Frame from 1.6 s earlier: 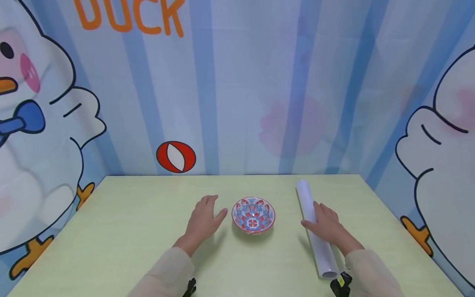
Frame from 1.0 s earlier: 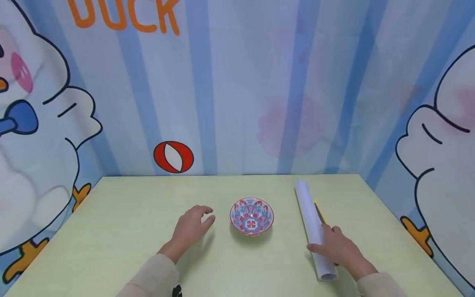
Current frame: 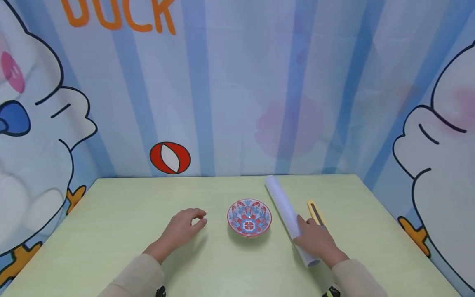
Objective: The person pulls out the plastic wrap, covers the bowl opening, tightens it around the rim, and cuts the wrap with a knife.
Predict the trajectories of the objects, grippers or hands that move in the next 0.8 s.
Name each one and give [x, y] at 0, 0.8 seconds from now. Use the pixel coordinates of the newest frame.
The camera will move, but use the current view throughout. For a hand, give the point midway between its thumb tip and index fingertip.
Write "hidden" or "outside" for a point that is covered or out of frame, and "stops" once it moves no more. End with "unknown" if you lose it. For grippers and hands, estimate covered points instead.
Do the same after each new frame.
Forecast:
roll of clear plastic wrap: [289, 218] [263, 202]
right hand: [291, 221] [273, 206]

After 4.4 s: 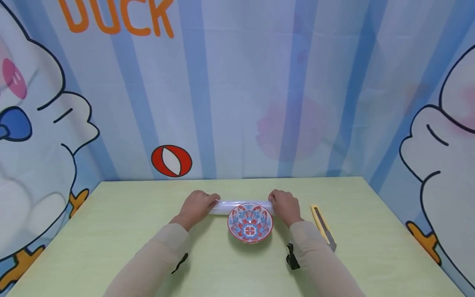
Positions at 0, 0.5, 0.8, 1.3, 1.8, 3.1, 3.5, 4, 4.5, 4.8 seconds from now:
left hand: [219, 199] [231, 198] [239, 197] [235, 196] [226, 196] [225, 197] [216, 199] stops

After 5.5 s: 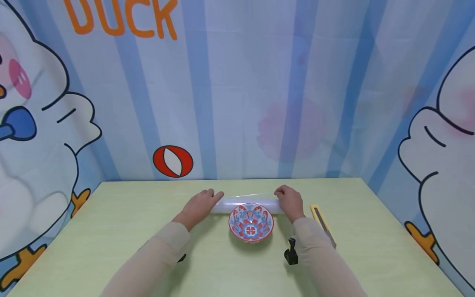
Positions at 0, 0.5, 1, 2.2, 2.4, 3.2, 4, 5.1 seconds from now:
left hand: [217, 199] [216, 199] [215, 199] [209, 190] [212, 188] [212, 188] [212, 179] [210, 170]
right hand: [273, 189] [272, 190] [272, 190] [272, 186] [273, 185] [274, 182] [278, 177] [280, 168]

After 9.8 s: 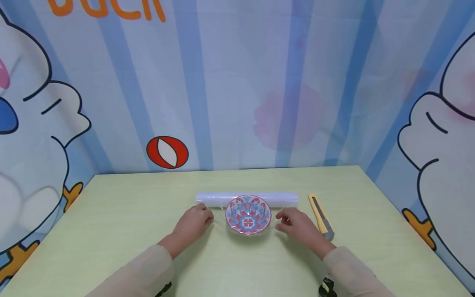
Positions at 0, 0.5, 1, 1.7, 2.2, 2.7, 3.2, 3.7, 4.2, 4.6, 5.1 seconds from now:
left hand: [215, 214] [221, 213] [224, 210] [238, 208] [238, 211] [235, 212] [234, 215] [234, 212] [240, 211] [239, 211] [234, 210]
right hand: [272, 217] [267, 218] [265, 213] [260, 216] [259, 216] [258, 210] [257, 211] [272, 205] [277, 191] [272, 192] [278, 195]

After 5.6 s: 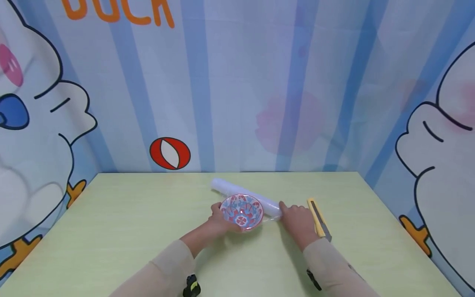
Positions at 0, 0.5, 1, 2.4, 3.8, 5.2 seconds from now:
roll of clear plastic wrap: [254, 199] [254, 202] [259, 207] [262, 227] [267, 230] [276, 233]
red and blue patterned bowl: [242, 212] [240, 211] [239, 210] [239, 218] [235, 219] [233, 221]
right hand: [279, 204] [277, 212] [274, 224] [260, 255] [264, 209] [272, 214]

